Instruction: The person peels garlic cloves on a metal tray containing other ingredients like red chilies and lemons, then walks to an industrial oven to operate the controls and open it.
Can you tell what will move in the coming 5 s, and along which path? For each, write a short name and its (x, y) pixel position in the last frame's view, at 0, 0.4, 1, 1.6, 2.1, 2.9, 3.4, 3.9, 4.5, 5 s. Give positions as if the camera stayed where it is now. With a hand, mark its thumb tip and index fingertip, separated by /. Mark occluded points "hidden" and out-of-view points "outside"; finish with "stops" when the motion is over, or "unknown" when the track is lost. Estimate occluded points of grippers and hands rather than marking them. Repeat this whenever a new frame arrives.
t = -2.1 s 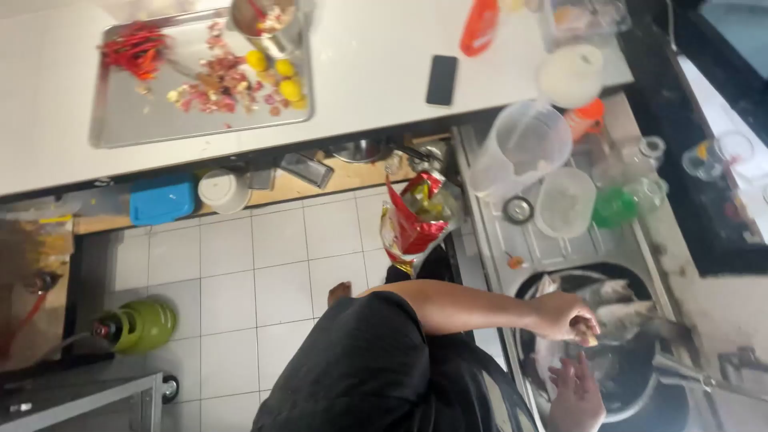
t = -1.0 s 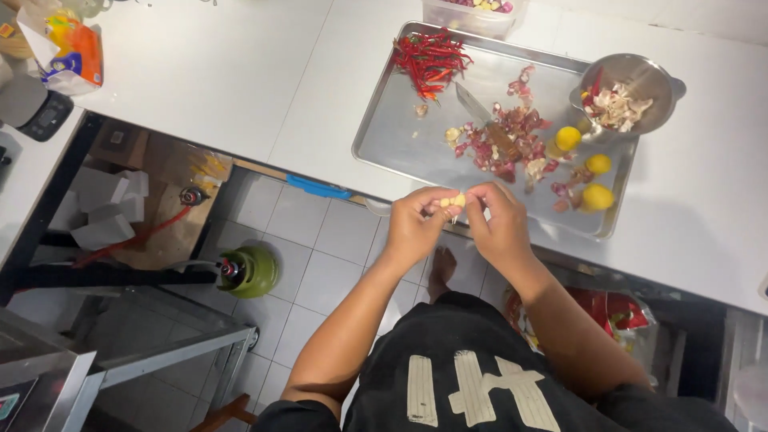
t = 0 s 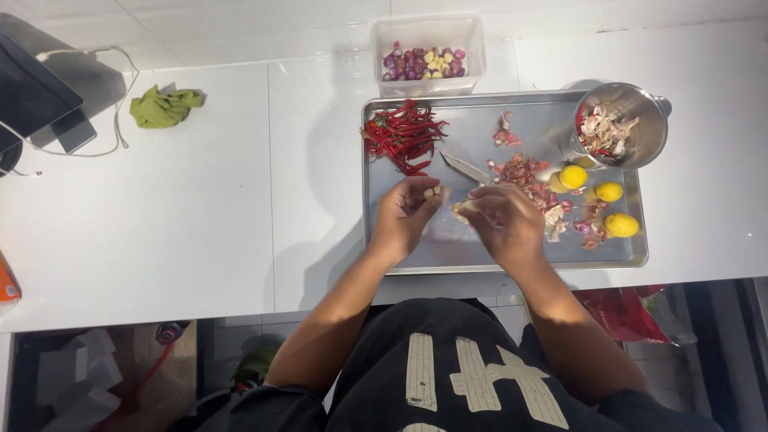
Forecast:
garlic clove: (437, 190) (418, 178) (448, 193) (463, 199) (463, 186) (457, 172) (461, 174) (464, 92) hidden hidden
garlic clove: (428, 193) (410, 182) (440, 198) (453, 204) (450, 193) (451, 181) (451, 174) (424, 164) (447, 182) (463, 192)
left hand: (441, 198)/(437, 183) (420, 189)/(414, 174) (450, 204)/(444, 188) (456, 203)/(458, 192) (457, 196)/(450, 185) (460, 183)/(455, 169) (451, 181)/(450, 164) (430, 171)/(419, 157) (451, 188)/(441, 175) (452, 192)/(455, 191)
right hand: (459, 208)/(471, 205) (449, 86)/(464, 57) (449, 200)/(452, 189) (472, 200)/(471, 198) (470, 185)/(465, 192) (459, 183)/(457, 173) (456, 181)/(464, 176) (465, 90)/(469, 90) (449, 186)/(448, 176) (465, 188)/(463, 183)

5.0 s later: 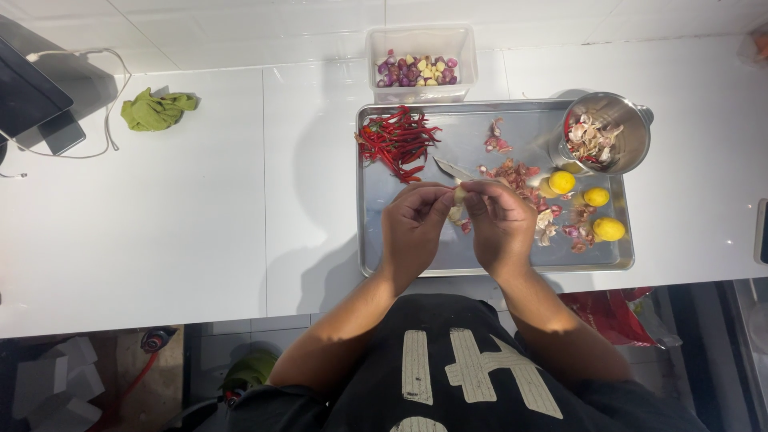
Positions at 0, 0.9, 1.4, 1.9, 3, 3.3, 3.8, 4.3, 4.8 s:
steel pot with side handles: (605, 133) (605, 133) (605, 133) (605, 133) (593, 153) (617, 146) (596, 146) (600, 141) (600, 141)
few long red chilies: hidden hidden hidden hidden (568, 139) (599, 128) (595, 156) hidden hidden
left hand: (449, 193)/(452, 192) (444, 200)/(443, 205) (421, 192)/(420, 198) (412, 215)/(414, 217) (442, 226)/(432, 211) (446, 222)/(438, 206) (452, 223)/(445, 206) (447, 226)/(437, 211) (459, 222)/(455, 208)
right hand: (462, 189)/(460, 185) (454, 197)/(453, 188) (454, 187)/(445, 181) (444, 143)/(443, 112) (640, 153)/(625, 158) (666, 160)/(662, 168) (635, 156)/(622, 162) (569, 167)/(577, 172) (594, 146)/(594, 140)

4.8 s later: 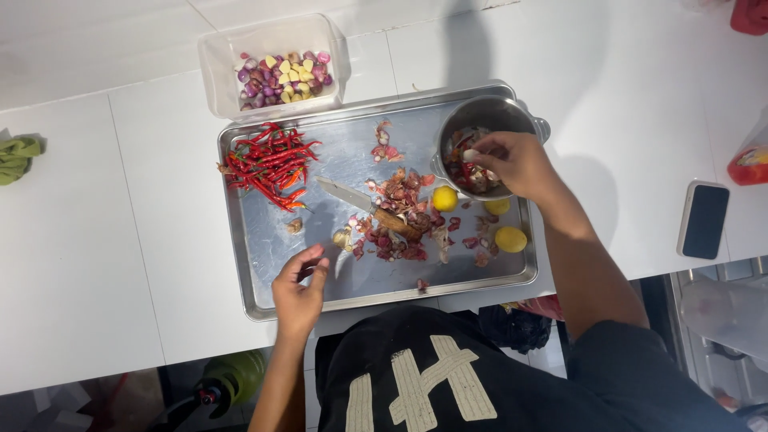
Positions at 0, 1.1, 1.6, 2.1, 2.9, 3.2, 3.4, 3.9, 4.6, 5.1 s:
garlic clove: (472, 155) (349, 266) (271, 287) (280, 269) (278, 275) (276, 277) (275, 278) (273, 280) (274, 290) (281, 280)
few long red chilies: hidden (466, 182) hidden hidden hidden hidden hidden (474, 145) (267, 217) (267, 217)
left hand: (326, 262)/(320, 248) (369, 268)/(372, 254) (274, 295)/(271, 282) (285, 276)/(278, 263) (281, 280)/(277, 268) (279, 283)/(274, 271) (278, 285)/(273, 271) (276, 287)/(272, 274) (276, 298)/(272, 283) (283, 287)/(278, 274)
right hand: (470, 161)/(472, 151) (456, 214)/(449, 215) (479, 153)/(471, 157) (468, 169)/(457, 163) (483, 144)/(490, 132) (500, 150)/(495, 143) (494, 146)/(491, 134) (465, 131)/(460, 123) (335, 177)/(323, 137) (468, 152)/(475, 154)

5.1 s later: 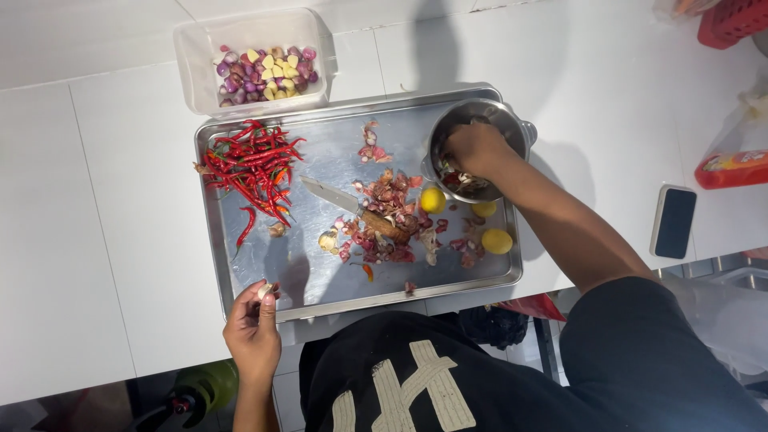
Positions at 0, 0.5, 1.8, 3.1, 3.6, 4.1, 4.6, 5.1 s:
garlic clove: (266, 290) (274, 287) (276, 285) (266, 292) (235, 308) (229, 296) (292, 289) (312, 321)
red chili scraps: hidden hidden hidden (493, 146) (279, 164) (429, 280) (630, 340) (617, 306)
left hand: (269, 297)/(264, 284) (278, 293)/(271, 281) (280, 291)/(274, 278) (270, 300)/(264, 285) (242, 312)/(237, 298) (231, 302)/(232, 289) (292, 293)/(290, 279) (313, 325)/(308, 315)
right hand: (455, 158)/(462, 160) (466, 158)/(468, 165) (476, 173)/(482, 180) (488, 154)/(483, 143) (264, 176)/(281, 161) (425, 278)/(439, 274) (625, 334)/(631, 335) (618, 308)/(604, 309)

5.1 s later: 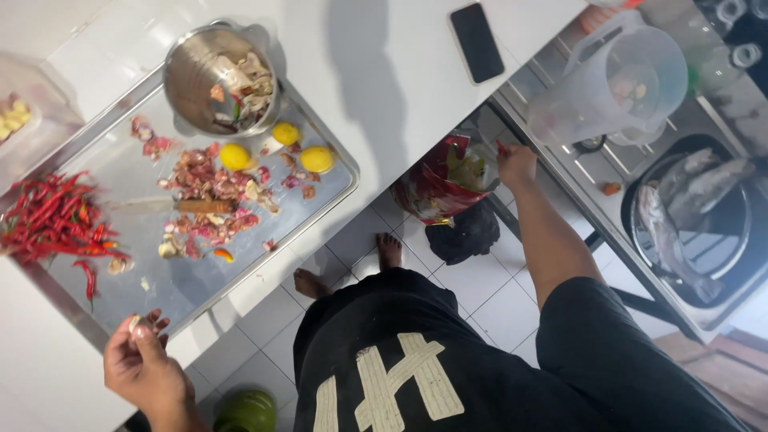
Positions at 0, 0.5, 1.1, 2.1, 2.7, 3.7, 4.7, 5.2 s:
knife with wooden handle: (172, 205) (172, 205) (166, 201) (141, 293) (139, 297) (124, 282) outside outside
garlic clove: (138, 324) (112, 342) (97, 323) (144, 290) (154, 284) (76, 311) (18, 340) (5, 334)
left hand: (138, 327)/(134, 321) (116, 340)/(106, 334) (109, 321)/(91, 319) (145, 289)/(151, 297) (152, 287)/(160, 290) (69, 320)/(75, 301) (31, 339)/(18, 325) (22, 337)/(8, 322)
right hand: (504, 152)/(494, 161) (405, 127)/(404, 122) (211, 210)/(212, 194) (182, 293)/(166, 280) (197, 280)/(160, 288) (180, 272)/(176, 252) (4, 334)/(25, 342) outside

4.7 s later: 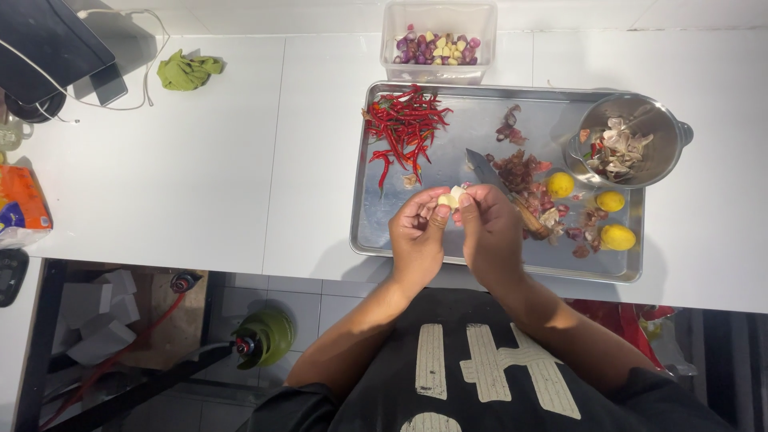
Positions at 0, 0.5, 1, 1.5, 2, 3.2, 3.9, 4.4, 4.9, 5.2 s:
knife with wooden handle: (504, 190) (504, 190) (504, 190) (504, 190) (504, 190) (514, 187) (485, 208) (482, 203) (470, 197) (468, 191)
garlic clove: (449, 199) (450, 190) (467, 181) (475, 186) (451, 190) (457, 203) (437, 202) stops
left hand: (448, 204)/(444, 188) (443, 197)/(441, 181) (470, 188)/(461, 172) (476, 187)/(473, 179) (444, 186)/(448, 180) (454, 209)/(458, 196) (427, 206)/(425, 201) (446, 203)/(444, 197) stops
right hand: (468, 194)/(459, 206) (448, 198)/(457, 187) (481, 176)/(475, 186) (493, 175)/(485, 187) (505, 180)/(493, 189) (525, 221)/(527, 199) (481, 235)/(488, 212) (484, 230)/(474, 210) (486, 234)/(470, 215) (482, 231)/(466, 208)

